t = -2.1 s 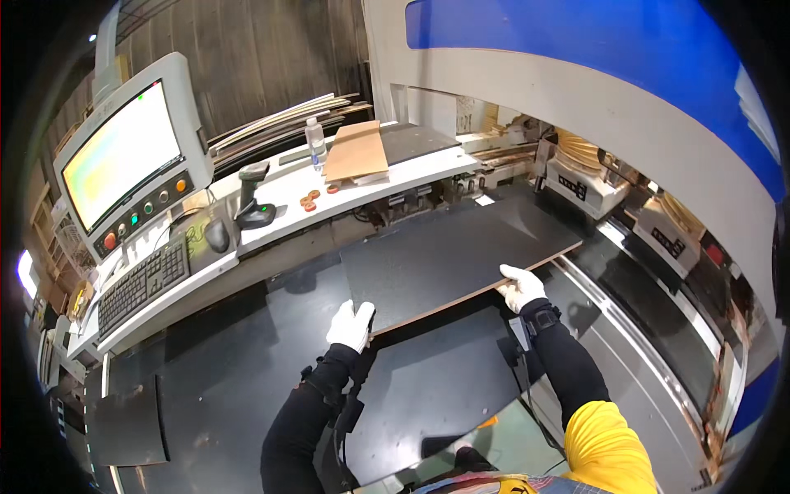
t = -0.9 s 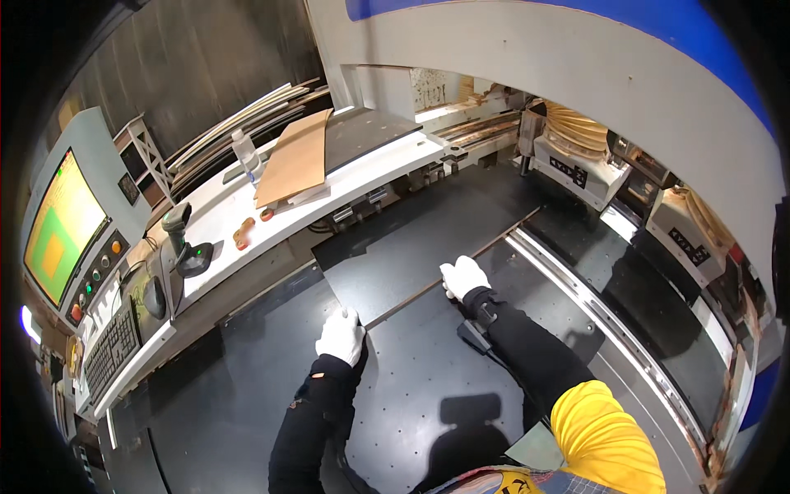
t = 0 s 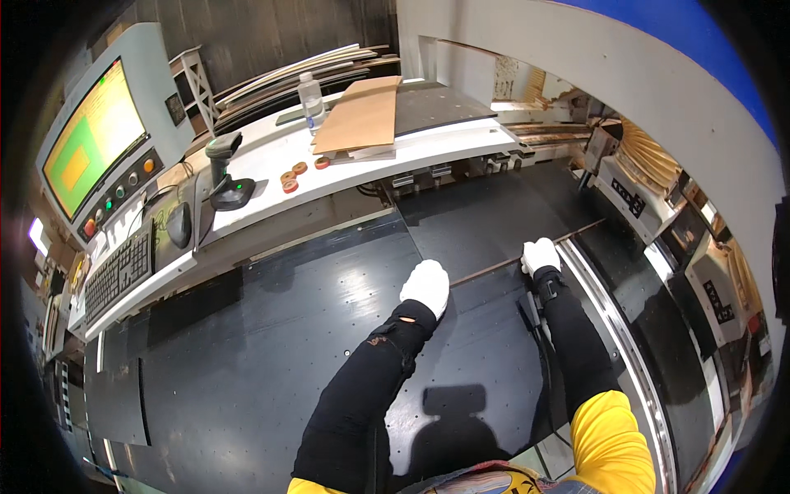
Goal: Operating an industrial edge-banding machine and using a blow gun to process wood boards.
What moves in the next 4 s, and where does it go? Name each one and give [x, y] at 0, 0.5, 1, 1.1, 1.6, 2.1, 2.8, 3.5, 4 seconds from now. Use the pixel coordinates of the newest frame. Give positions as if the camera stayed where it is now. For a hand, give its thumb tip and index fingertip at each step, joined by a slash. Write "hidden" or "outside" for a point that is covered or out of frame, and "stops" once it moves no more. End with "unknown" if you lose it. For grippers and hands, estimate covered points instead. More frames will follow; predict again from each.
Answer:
blue air blow gun: hidden hidden hidden hidden [110, 469] [110, 469] [105, 464] [122, 488] [125, 482]
left hand: [438, 276]/[435, 277] [444, 278]/[441, 278] [445, 296]/[437, 281] [446, 335]/[436, 315] outside outside unknown
right hand: [525, 246]/[523, 257] [530, 245]/[529, 255] [476, 318]/[477, 314] [466, 352]/[469, 327] outside outside [113, 469]/[108, 457] [127, 491]/outside [129, 484]/[140, 492]

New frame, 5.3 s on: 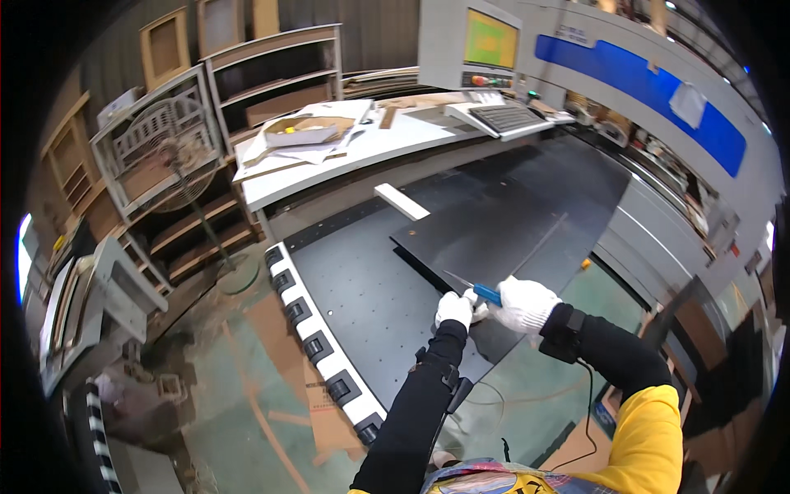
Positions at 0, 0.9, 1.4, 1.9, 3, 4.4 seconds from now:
blue air blow gun: [486, 294] [613, 283] hidden hidden hidden hidden
left hand: [477, 290]/[466, 304] [460, 298]/[461, 305] [403, 457]/[408, 459] outside unknown
right hand: [498, 306]/[509, 303] [604, 300]/[610, 302] [562, 301]/[559, 293] [183, 475]/[178, 459] unknown

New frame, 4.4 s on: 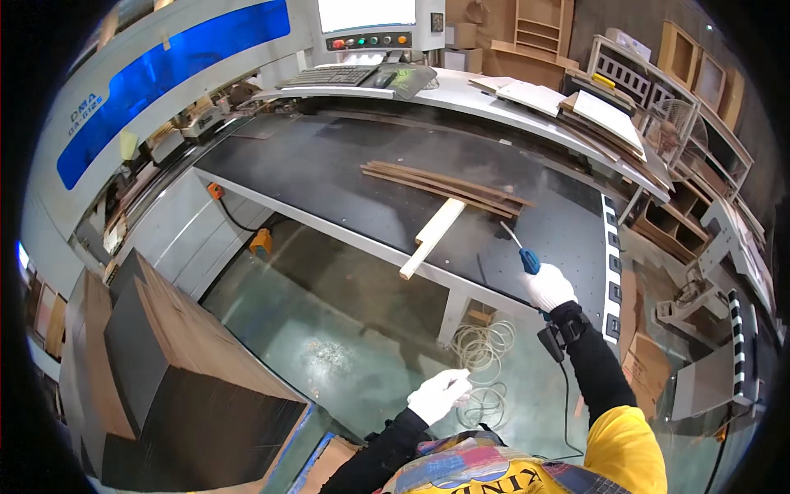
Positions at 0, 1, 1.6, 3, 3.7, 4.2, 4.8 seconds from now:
blue air blow gun: [530, 259] [559, 273] [443, 186] [476, 140] [530, 207] [483, 252] [427, 263]
left hand: [464, 382]/[467, 376] [476, 402]/[477, 395] [403, 221]/[398, 195] [445, 192]/[438, 165] [446, 193]/[440, 164] [392, 234]/[384, 221] [286, 260]/[286, 262]
right hand: [527, 276]/[534, 284] [548, 285]/[554, 294] [451, 208]/[464, 214] [480, 154]/[490, 164] [527, 221]/[536, 233] [466, 258]/[478, 248] [348, 176]/[369, 182]

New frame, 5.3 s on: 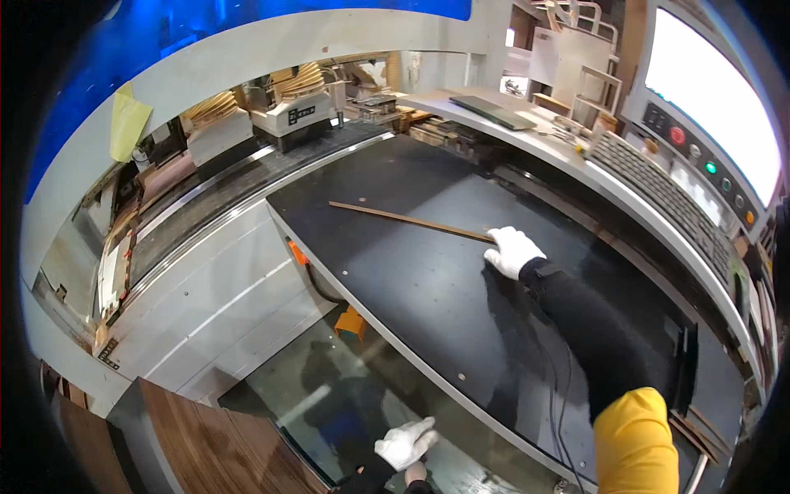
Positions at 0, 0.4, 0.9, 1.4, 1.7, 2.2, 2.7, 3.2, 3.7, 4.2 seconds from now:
black board with drilled holes: [426, 198] [436, 220] [484, 365] [632, 404] [698, 412] [711, 380] hidden hidden hidden hidden
plain black wood board: hidden hidden hidden hidden hidden hidden outside outside [147, 481] [136, 339]
left hand: [433, 436]/[430, 422] [338, 397]/[337, 387] [372, 410]/[381, 393] [544, 422]/[549, 412] [624, 447]/[627, 445] outside/[552, 491] outside [268, 493]/[275, 483] outside/[241, 475] [158, 436]/[160, 421]
right hand: [488, 254]/[494, 236] [502, 286]/[507, 277] [575, 405]/[582, 390] [646, 443]/[640, 440] [697, 437]/[697, 431] [709, 423]/[721, 407] [651, 405]/[642, 399] [148, 412]/[141, 390] [161, 365]/[174, 350] [280, 329]/[272, 321]

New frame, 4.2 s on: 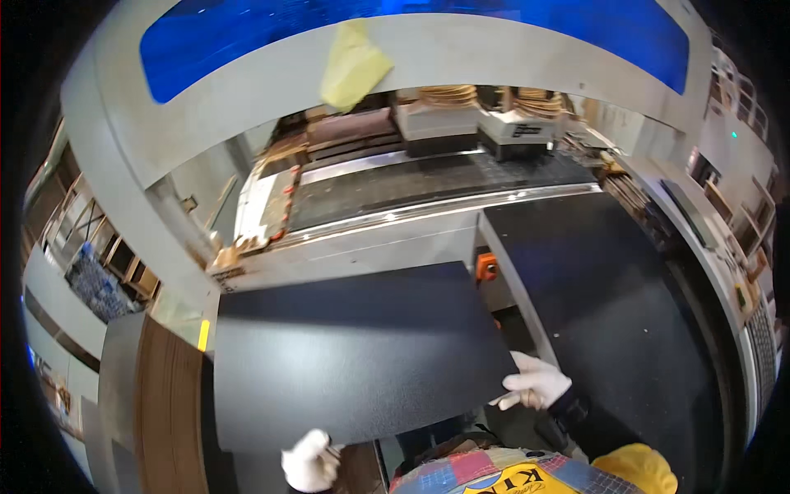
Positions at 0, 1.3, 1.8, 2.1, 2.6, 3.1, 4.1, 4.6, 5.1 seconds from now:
plain black wood board: [358, 356] [587, 174] [589, 182] [593, 182] [592, 185] [591, 187] [601, 191] [612, 202] [612, 202]
left hand: [320, 435]/[321, 415] [561, 185]/[560, 179] [558, 194]/[561, 183] [562, 188]/[564, 183] [564, 195]/[564, 185] [565, 191]/[564, 187] [569, 199]/[567, 193] [593, 358]/[605, 358] unknown
right hand: [509, 381]/[491, 361] [613, 240]/[616, 245] [604, 253]/[611, 261] [608, 251]/[614, 259] [609, 253]/[616, 261] [610, 254]/[617, 262] [603, 247]/[606, 255] [606, 411]/[628, 407] unknown

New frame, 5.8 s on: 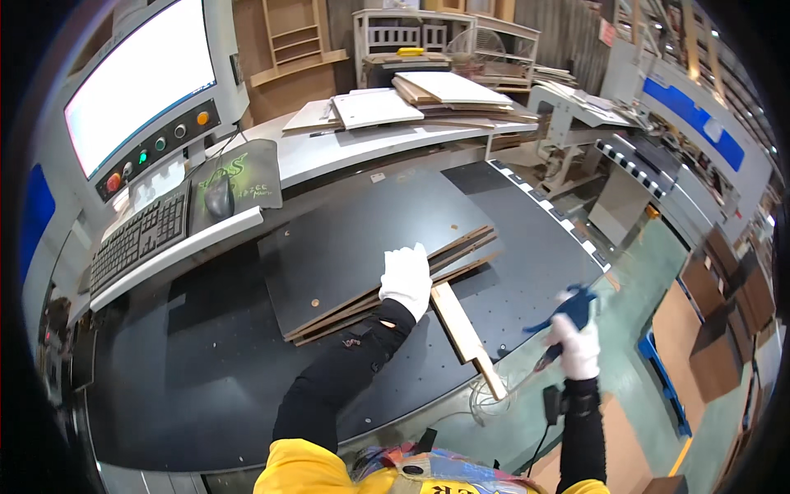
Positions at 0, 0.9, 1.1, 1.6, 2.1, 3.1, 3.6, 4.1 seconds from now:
blue air blow gun: [574, 306] [506, 237] [466, 284] [393, 292] [353, 247] [516, 277] [546, 290] [470, 302]
left hand: [425, 277]/[416, 248] [418, 265]/[406, 243] [423, 262]/[405, 241] [429, 283]/[403, 273] [430, 267]/[401, 260] [436, 272]/[410, 245] [430, 274]/[406, 245] [426, 279]/[402, 247]
right hand: [558, 317]/[559, 305] [505, 251]/[508, 244] [473, 304]/[462, 285] [405, 313]/[409, 278] [368, 265]/[380, 259] [521, 291]/[524, 287] [550, 303]/[550, 299] [481, 325]/[471, 304]

